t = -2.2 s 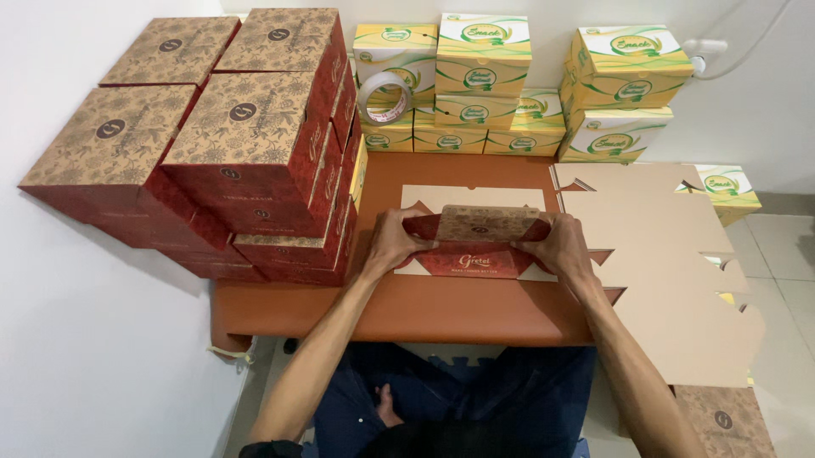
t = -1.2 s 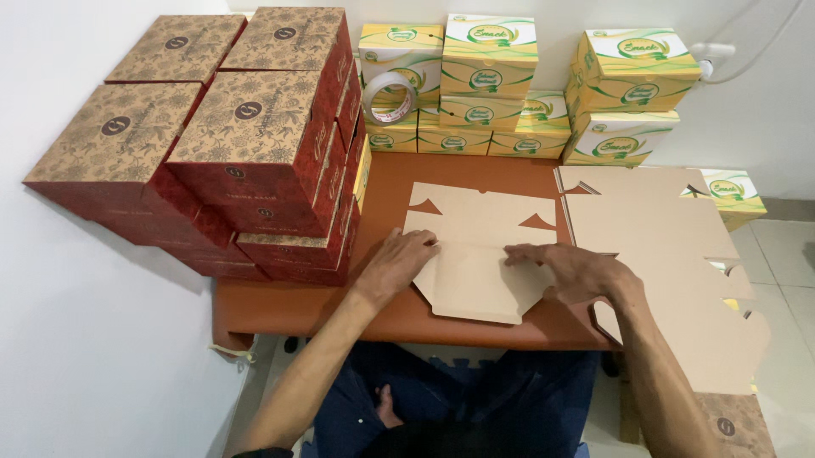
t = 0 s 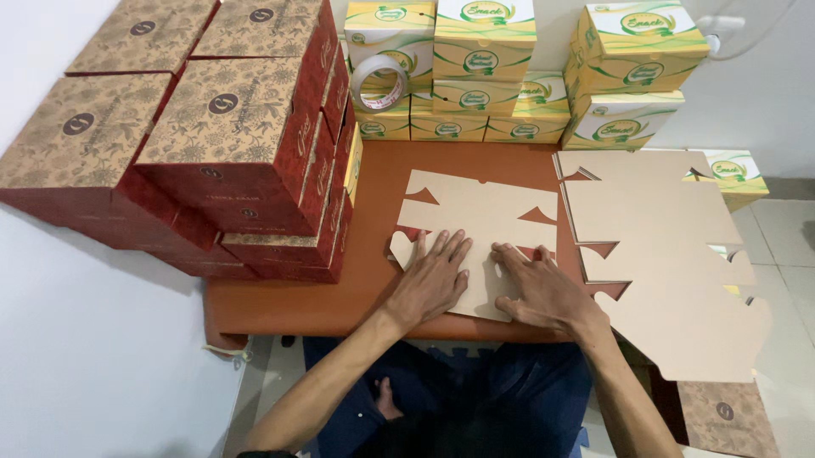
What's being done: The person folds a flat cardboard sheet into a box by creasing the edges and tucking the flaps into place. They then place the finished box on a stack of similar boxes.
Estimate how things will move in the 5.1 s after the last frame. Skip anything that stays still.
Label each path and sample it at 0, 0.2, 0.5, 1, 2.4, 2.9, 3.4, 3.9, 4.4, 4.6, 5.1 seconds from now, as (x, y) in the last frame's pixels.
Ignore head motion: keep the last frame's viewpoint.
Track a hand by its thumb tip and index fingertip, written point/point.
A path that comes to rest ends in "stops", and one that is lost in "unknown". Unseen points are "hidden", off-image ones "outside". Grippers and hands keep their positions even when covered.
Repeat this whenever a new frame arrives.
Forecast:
red and brown foldable cardboard box: (478, 242) (478, 243) (477, 241) (478, 241) (469, 233) (470, 223) (469, 224) (466, 224) stops
left hand: (468, 273)/(472, 241) (465, 274)/(471, 241) (465, 275)/(470, 240) (464, 280)/(471, 242) (455, 222)/(481, 207) (451, 183)/(470, 171) (489, 288)/(501, 268) (485, 295)/(500, 270) (481, 297)/(500, 268) (483, 297)/(497, 274) (444, 297)/(461, 260)
right hand: (501, 305)/(496, 253) (495, 305)/(488, 251) (491, 301)/(487, 248) (482, 291)/(483, 244) (475, 291)/(481, 264) (475, 296)/(481, 267) (549, 277)/(563, 244) (522, 280)/(560, 236) (518, 285)/(546, 231) (503, 283)/(524, 228) (459, 294)/(485, 252)

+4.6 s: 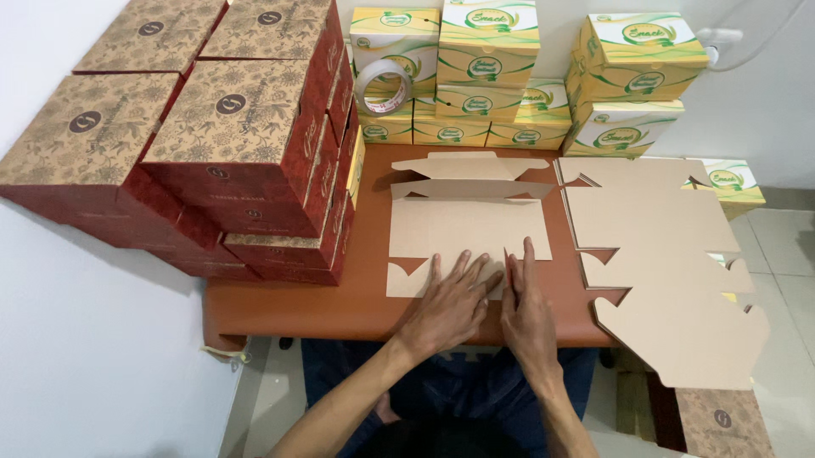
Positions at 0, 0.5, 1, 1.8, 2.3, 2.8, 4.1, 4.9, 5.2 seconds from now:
left hand: (485, 301)/(499, 277) (447, 301)/(464, 264) (390, 289)/(402, 276) (430, 287)/(388, 235) (456, 293)/(438, 262) (471, 316)/(455, 271) (424, 302)/(421, 284) (439, 271)/(442, 264) (438, 255)/(441, 246)
right hand: (506, 287)/(528, 232) (462, 297)/(487, 256) (464, 295)/(470, 266) (464, 293)/(472, 266) (471, 296)/(481, 266) (489, 298)/(490, 266) (498, 324)/(507, 271) (499, 277)/(499, 269) (494, 259)/(490, 237)

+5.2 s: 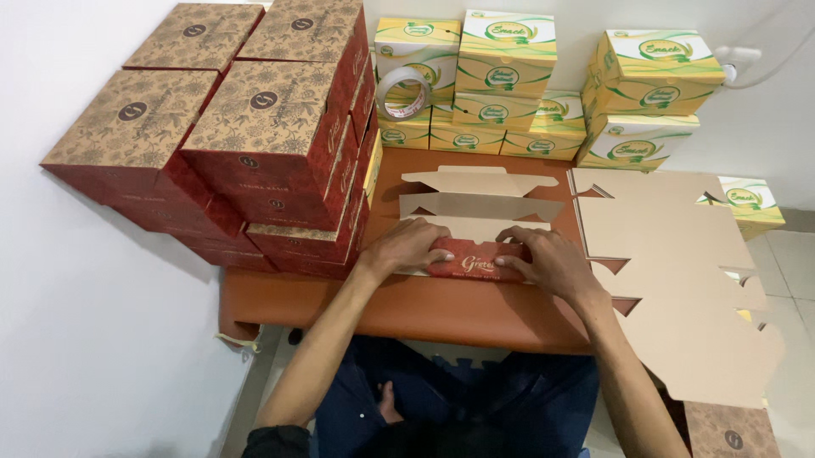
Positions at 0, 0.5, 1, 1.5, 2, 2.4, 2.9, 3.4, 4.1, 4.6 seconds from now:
red and brown foldable cardboard box: (478, 230) (476, 230) (474, 229) (473, 230) (473, 229) (475, 231) (478, 235) (469, 249) (474, 248) (478, 251)
left hand: (446, 254)/(450, 246) (447, 257)/(450, 233) (489, 308)/(478, 270) (480, 312)/(479, 270) (479, 315)/(479, 276) (476, 312)/(479, 271) (471, 294)/(476, 268) (462, 282)/(444, 296) (481, 319)/(499, 274) (482, 319)/(498, 272)
right hand: (501, 260)/(499, 239) (496, 271)/(482, 269) (478, 301)/(478, 267) (476, 303)/(478, 267) (475, 301)/(476, 275) (490, 302)/(483, 276) (521, 294)/(523, 263) (575, 258)/(559, 278) (519, 246)/(531, 210) (537, 221)/(537, 201)

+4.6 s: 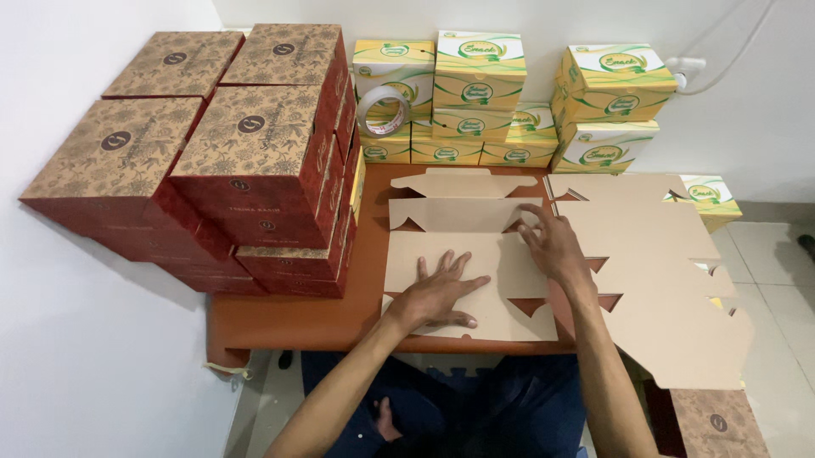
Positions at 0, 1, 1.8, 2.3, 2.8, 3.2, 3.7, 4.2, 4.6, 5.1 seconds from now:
left hand: (477, 327)/(488, 280) (455, 328)/(477, 287) (395, 257)/(401, 230) (413, 224)/(400, 224) (424, 230)/(416, 231) (456, 247)/(443, 237) (468, 286)/(460, 257) (442, 285)/(434, 248) (414, 266)/(420, 243) (420, 237)/(425, 221)
right hand: (522, 229)/(520, 209) (457, 282)/(502, 226) (456, 282)/(474, 255) (459, 283)/(475, 256) (461, 285)/(476, 257) (465, 286)/(475, 257) (469, 289)/(475, 255) (510, 262)/(504, 236) (544, 210)/(559, 202) (587, 223)/(576, 211)

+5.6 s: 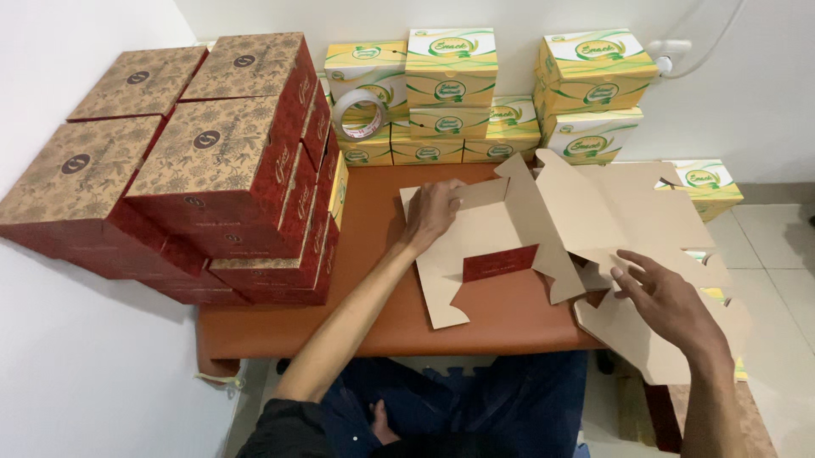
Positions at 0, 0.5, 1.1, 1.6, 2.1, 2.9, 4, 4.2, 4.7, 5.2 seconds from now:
red and brown foldable cardboard box: (499, 237) (493, 236) (467, 231) stops
left hand: (458, 202)/(466, 189) (410, 296)/(440, 284) (438, 262)/(438, 259) (442, 259)/(442, 255) (448, 259)/(445, 249) (458, 268)/(457, 259) (461, 269)/(468, 246) stops
right hand: (614, 271)/(616, 256) (509, 260)/(506, 236) (475, 261)/(470, 254) (475, 259)/(470, 253) (476, 260)/(470, 255) (478, 268)/(472, 256) (495, 258)/(503, 248) (491, 259)/(493, 250) (485, 262)/(488, 252) (486, 263)/(486, 258)

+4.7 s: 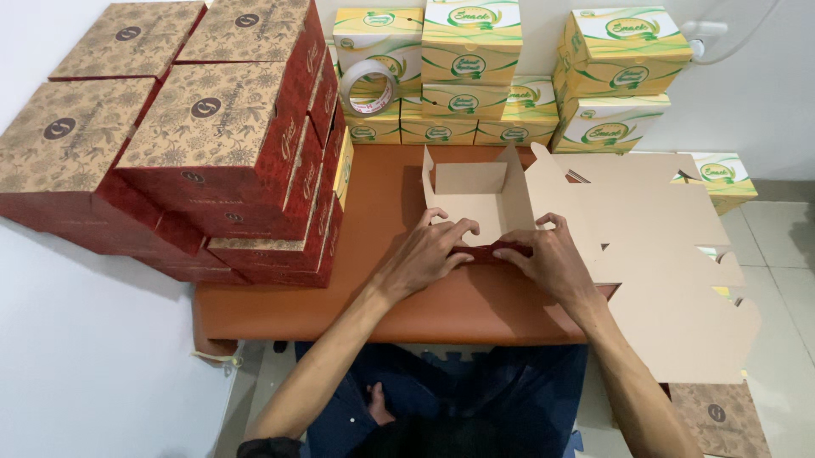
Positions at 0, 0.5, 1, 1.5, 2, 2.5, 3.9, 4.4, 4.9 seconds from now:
left hand: (471, 259)/(474, 238) (469, 263)/(476, 235) (468, 262)/(476, 232) (466, 260)/(472, 231) (467, 259)/(474, 228) (466, 260)/(474, 233) (424, 263)/(427, 258) (485, 288)/(486, 259) (454, 241)/(459, 233)
right hand: (496, 252)/(500, 242) (497, 253)/(497, 248) (495, 257)/(496, 250) (492, 257)/(492, 246) (491, 260)/(492, 245) (489, 254)/(489, 246) (519, 242)/(513, 242) (506, 269)/(500, 269) (506, 299)/(496, 268)

